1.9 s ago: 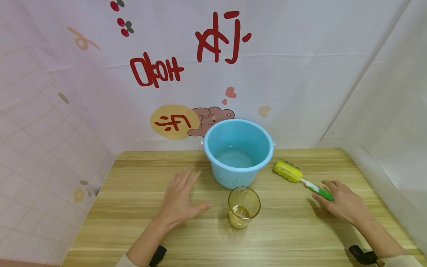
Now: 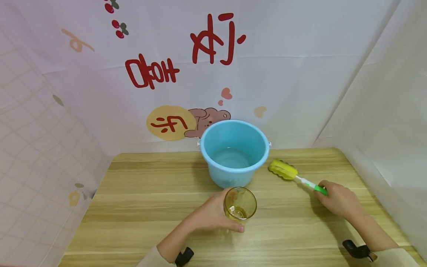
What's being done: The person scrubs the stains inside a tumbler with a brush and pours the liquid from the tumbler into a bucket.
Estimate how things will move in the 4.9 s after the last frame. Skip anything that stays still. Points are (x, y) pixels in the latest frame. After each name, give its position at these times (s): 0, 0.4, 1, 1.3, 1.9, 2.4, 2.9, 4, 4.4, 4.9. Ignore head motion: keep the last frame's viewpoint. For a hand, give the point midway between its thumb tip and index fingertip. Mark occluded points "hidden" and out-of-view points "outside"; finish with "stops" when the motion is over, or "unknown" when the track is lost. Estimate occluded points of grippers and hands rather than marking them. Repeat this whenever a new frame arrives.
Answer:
yellow sponge brush with green and white handle: (307, 182) (306, 181) (316, 175) (320, 171) (322, 164) (321, 163) (316, 165) (294, 180) (289, 185) (282, 187)
right hand: (318, 193) (320, 191) (329, 185) (335, 184) (341, 181) (339, 179) (333, 176) (316, 183) (312, 186) (311, 183)

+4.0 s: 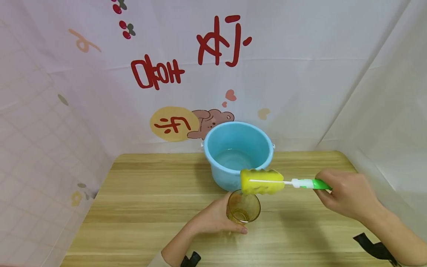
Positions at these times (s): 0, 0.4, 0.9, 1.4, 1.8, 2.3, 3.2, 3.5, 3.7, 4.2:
yellow sponge brush with green and white handle: (300, 183) (294, 187) (288, 189) (282, 186) (279, 186) (269, 187) (255, 191) (250, 193) (248, 196) (244, 203)
right hand: (322, 187) (318, 189) (317, 186) (311, 180) (309, 178) (296, 175) (275, 175) (269, 178) (266, 180) (261, 187)

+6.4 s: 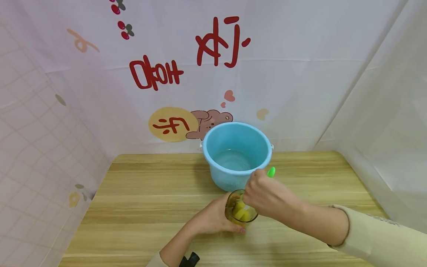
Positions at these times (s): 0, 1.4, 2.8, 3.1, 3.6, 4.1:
yellow sponge brush with green and white handle: (244, 207) (249, 197) (241, 208) (239, 207) (240, 194) (245, 188)
right hand: (264, 188) (267, 184) (260, 188) (254, 187) (250, 176) (260, 174)

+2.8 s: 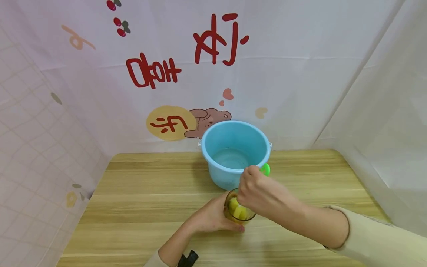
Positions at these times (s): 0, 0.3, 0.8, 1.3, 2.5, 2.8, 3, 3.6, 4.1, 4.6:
yellow sponge brush with green and white handle: (240, 207) (237, 206) (239, 192) (244, 187) (254, 198) (250, 201) (243, 204) (237, 205) (244, 187) (251, 186)
right hand: (259, 187) (253, 185) (249, 175) (259, 173) (279, 187) (276, 187) (269, 189) (250, 179) (258, 172) (270, 171)

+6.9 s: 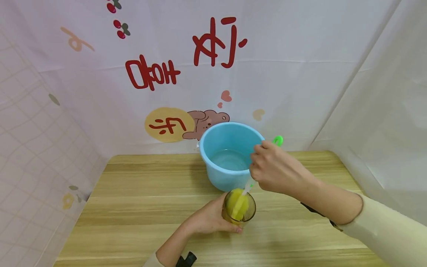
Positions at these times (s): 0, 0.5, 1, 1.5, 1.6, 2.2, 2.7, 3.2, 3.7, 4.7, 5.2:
yellow sponge brush with green and white handle: (250, 185) (257, 187) (258, 193) (251, 191) (250, 189) (254, 181) (258, 180) (264, 183) (265, 187) (260, 178) (268, 179)
right hand: (268, 169) (281, 172) (284, 176) (275, 172) (274, 172) (276, 166) (281, 165) (288, 169) (292, 171) (287, 162) (295, 163)

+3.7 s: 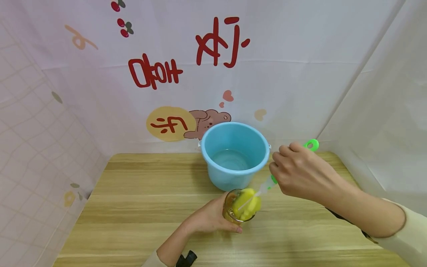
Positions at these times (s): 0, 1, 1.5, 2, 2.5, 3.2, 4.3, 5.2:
yellow sponge brush with green and white handle: (267, 186) (261, 177) (269, 178) (272, 183) (267, 186) (263, 182) (276, 184) (264, 181)
right hand: (293, 171) (289, 161) (297, 163) (303, 167) (297, 168) (290, 165) (309, 169) (296, 165)

